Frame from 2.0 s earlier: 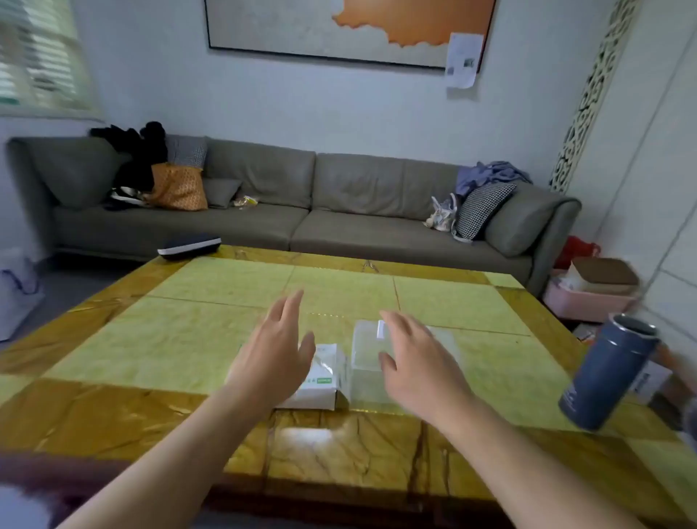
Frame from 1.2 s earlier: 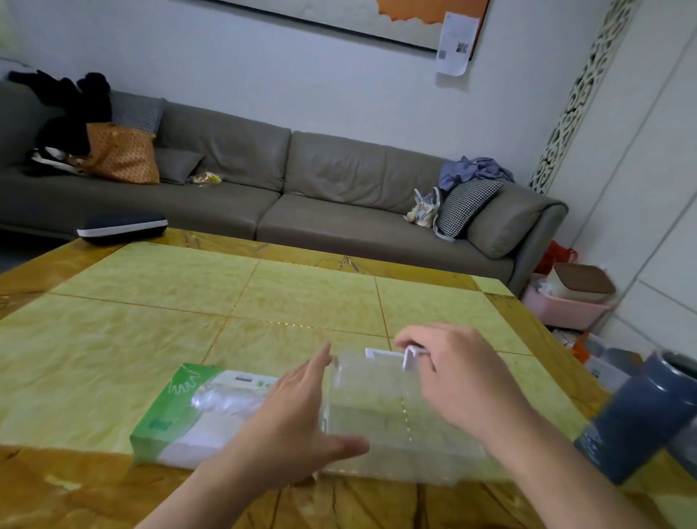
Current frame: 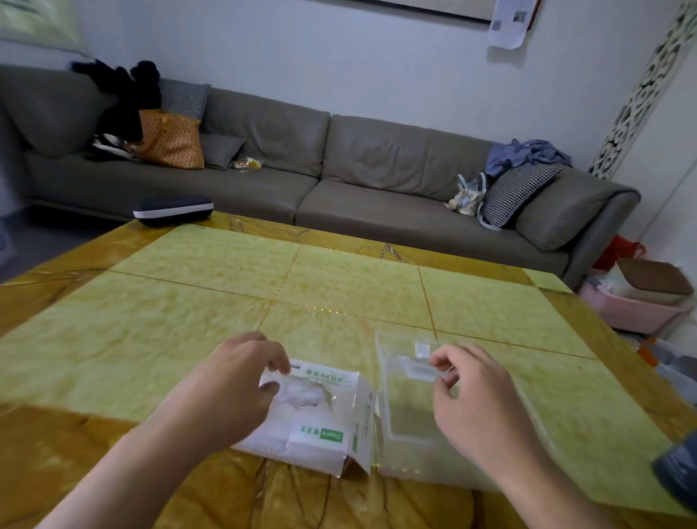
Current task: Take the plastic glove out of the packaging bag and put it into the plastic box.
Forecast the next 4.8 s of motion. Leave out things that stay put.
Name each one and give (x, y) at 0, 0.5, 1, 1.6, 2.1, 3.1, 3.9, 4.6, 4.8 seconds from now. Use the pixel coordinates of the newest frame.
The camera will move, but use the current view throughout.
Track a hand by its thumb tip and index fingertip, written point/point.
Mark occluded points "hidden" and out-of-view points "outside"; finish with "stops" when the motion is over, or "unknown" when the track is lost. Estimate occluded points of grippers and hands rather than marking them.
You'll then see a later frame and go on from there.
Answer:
green and white glove package: (285, 412) (285, 412) (281, 420) (281, 411) (289, 400) (288, 398) (305, 397) stops
clear plastic glove: hidden hidden (283, 383) (265, 379) (292, 359) (258, 339) (370, 330) (438, 352) (462, 357)
left hand: (283, 377)/(296, 366) (283, 369)/(282, 383) (289, 393)/(291, 372) (281, 396)/(289, 386) (304, 384)/(298, 366) (302, 379)/(300, 359) (327, 324)/(334, 336) (377, 350)/(381, 351) (383, 347)/(383, 346)
right hand: (441, 376)/(425, 360) (294, 390)/(283, 370) (308, 359)/(303, 379) (278, 370)/(283, 387) (313, 317)/(320, 348) (307, 287)/(332, 314) (426, 248)/(401, 299) (450, 329)/(449, 332) (489, 334)/(492, 348)

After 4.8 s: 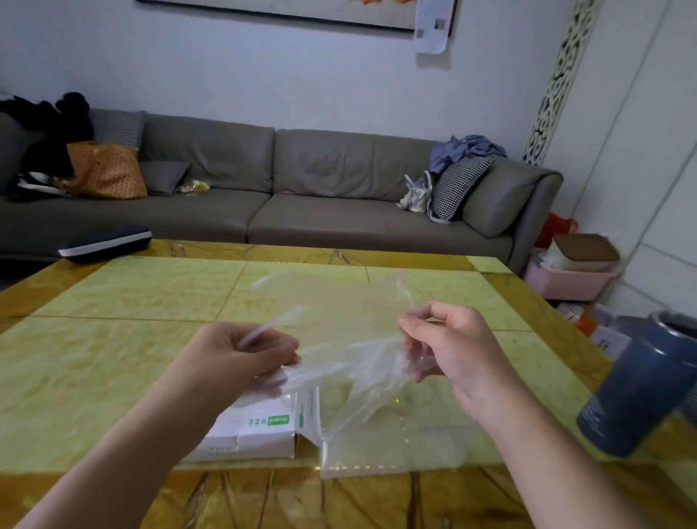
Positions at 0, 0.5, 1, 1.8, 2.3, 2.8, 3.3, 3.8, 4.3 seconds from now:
green and white glove package: (240, 420) (240, 420) (240, 420) (240, 420) (240, 420) (223, 412) (223, 412) (227, 407) (227, 407)
clear plastic glove: (346, 347) (401, 371) (419, 411) (391, 441) (363, 427) stops
clear plastic glove: hidden (268, 365) (268, 365) (268, 365) (268, 365) (246, 373) (243, 337) (317, 338) (317, 374)
left hand: (296, 350)/(298, 349) (379, 368)/(386, 362) (404, 425)/(407, 423) (395, 428)/(392, 419) (223, 365)/(230, 360) (229, 394)/(235, 402) (229, 390)/(228, 402) (259, 294)/(283, 292) (313, 353)/(322, 353)
right hand: (402, 322)/(405, 335) (430, 364)/(439, 380) (471, 393)/(461, 388) (412, 421)/(410, 429) (335, 364)/(325, 353) (241, 340)/(244, 360) (285, 265)/(277, 292) (356, 291)/(362, 326) (365, 334)/(355, 304)

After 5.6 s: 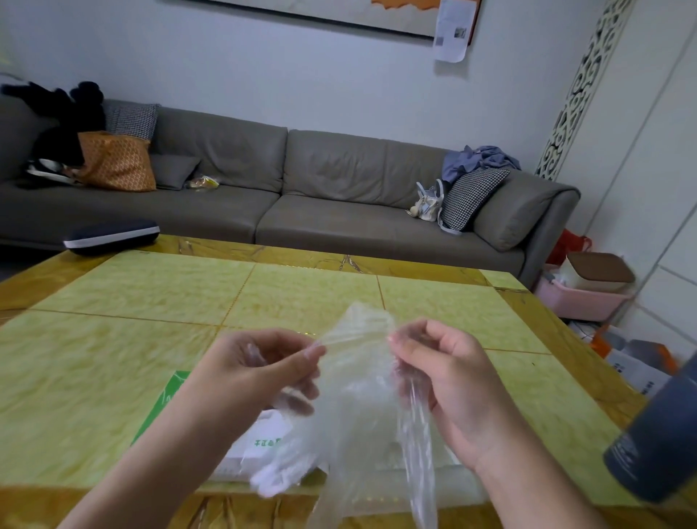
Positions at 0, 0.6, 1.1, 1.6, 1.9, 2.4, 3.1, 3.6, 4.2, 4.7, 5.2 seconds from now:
green and white glove package: (231, 431) (231, 431) (231, 431) (231, 431) (231, 431) (231, 431) (231, 431) (231, 431) (231, 431) (231, 431) (228, 456)
clear plastic glove: (357, 404) (387, 393) (427, 429) (447, 445) (453, 459) (425, 482) (417, 477) (398, 475) stops
left hand: (321, 359)/(323, 366) (280, 346)/(284, 322) (414, 431)/(403, 419) (430, 481)/(410, 440) (421, 460)/(407, 432) (406, 435)/(415, 427) (371, 462)/(398, 422) (373, 395)/(386, 396) (229, 397)/(229, 407) (244, 385)/(241, 402) (232, 431)/(237, 404)
right hand: (389, 344)/(393, 349) (427, 338)/(428, 343) (441, 383)/(464, 403) (476, 407)/(480, 404) (445, 407)/(442, 410) (425, 450)/(416, 444) (434, 453)/(417, 435) (425, 415)/(414, 416) (283, 411)/(260, 403) (250, 411)/(250, 383) (256, 392)/(253, 407)

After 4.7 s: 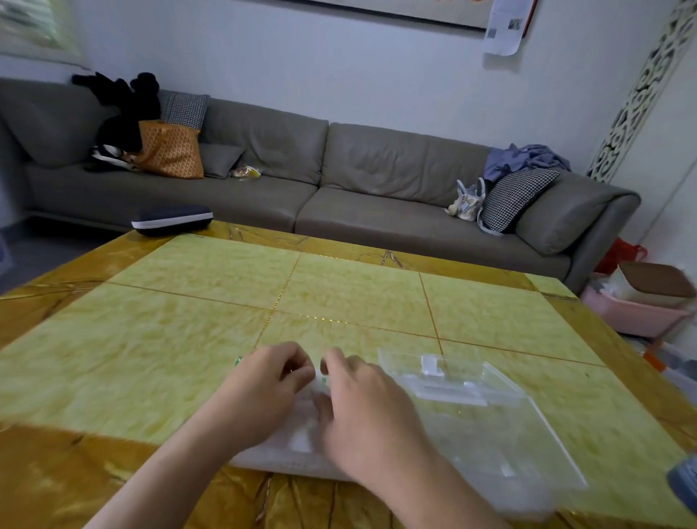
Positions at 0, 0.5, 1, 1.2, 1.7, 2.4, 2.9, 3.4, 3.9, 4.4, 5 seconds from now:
green and white glove package: (303, 423) (298, 431) (294, 433) (300, 429) (294, 435) (296, 430) (309, 425) stops
clear plastic glove: hidden (302, 395) (299, 381) (302, 374) (280, 372) (323, 325) (375, 393) (383, 383) (433, 433) (489, 449) (505, 453)
left hand: (310, 367)/(309, 382) (299, 409)/(304, 384) (297, 405)/(293, 388) (295, 399)/(294, 382) (287, 414)/(296, 408) (287, 395)/(308, 349) (351, 331)/(373, 362) (358, 337)/(355, 343) (364, 361)/(365, 359) (486, 404)/(478, 410) (482, 494)/(474, 443)
right hand: (320, 392)/(319, 366) (323, 375)/(322, 389) (322, 347)/(313, 358) (329, 337)/(327, 354) (294, 404)/(288, 378) (346, 297)/(333, 325) (387, 356)/(368, 356) (429, 382)/(430, 394) (452, 361)/(451, 368) (516, 395)/(519, 412) (550, 406)/(558, 412)

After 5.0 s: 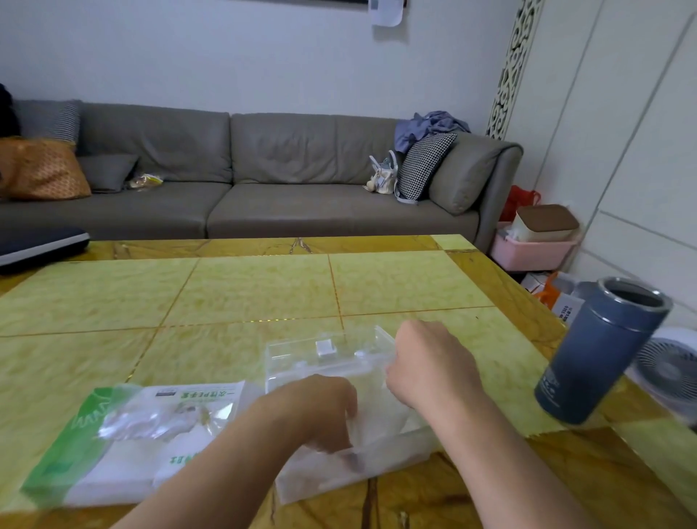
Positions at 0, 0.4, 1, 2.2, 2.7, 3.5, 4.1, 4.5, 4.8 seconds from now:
green and white glove package: (147, 438) (147, 438) (147, 438) (147, 438) (134, 452) (141, 447) stops
clear plastic glove: (370, 414) (359, 440) (345, 456) (332, 430) (332, 430) (332, 430) hidden hidden hidden
clear plastic glove: hidden hidden hidden (124, 414) (112, 402) (26, 409) (206, 407) (260, 465) (294, 392)
left hand: (357, 459)/(358, 411) (350, 441)/(354, 412) (333, 425)/(329, 422) (127, 383)/(125, 394) (123, 346)/(127, 356) (60, 288)/(80, 307) (197, 368)/(203, 391) (224, 413)/(233, 418) (167, 330)/(180, 322)
right hand: (412, 359)/(412, 364) (365, 404)/(365, 408) (358, 426)/(364, 423) (167, 472)/(125, 465) (181, 478)/(143, 458) (147, 382)/(162, 315) (248, 340)/(246, 355) (267, 376)/(277, 369) (367, 328)/(367, 337)

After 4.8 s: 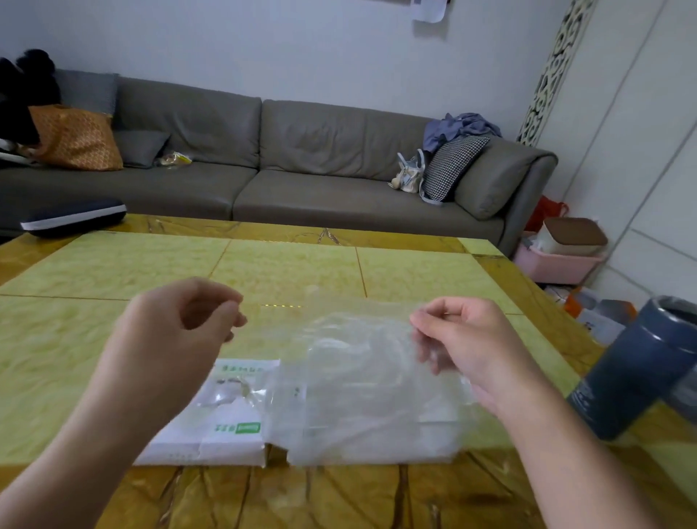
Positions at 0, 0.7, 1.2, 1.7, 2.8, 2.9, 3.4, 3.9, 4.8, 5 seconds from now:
green and white glove package: (202, 412) (202, 412) (202, 412) (202, 412) (202, 412) (202, 412) (202, 412) (202, 412) (183, 418) (179, 419)
clear plastic glove: (348, 376) (403, 398) (375, 438) (376, 425) (386, 412) stops
clear plastic glove: hidden hidden hidden hidden (189, 385) (190, 385) (203, 377) (217, 385) (189, 385) (191, 369)
left hand: (233, 304)/(246, 297) (395, 427)/(387, 401) (380, 418)/(375, 422) (357, 415)/(375, 395) (172, 361)/(189, 368) (173, 359)/(192, 367) (204, 346)/(205, 356) (219, 358)/(219, 373) (158, 391)/(169, 387) (168, 342)/(181, 349)
right hand: (415, 322)/(415, 332) (430, 366)/(438, 374) (406, 394)/(400, 398) (396, 407)/(387, 403) (231, 456)/(181, 424) (236, 467)/(184, 435) (226, 449)/(179, 418) (230, 441)/(183, 415) (233, 444)/(174, 410) (232, 447)/(175, 428)

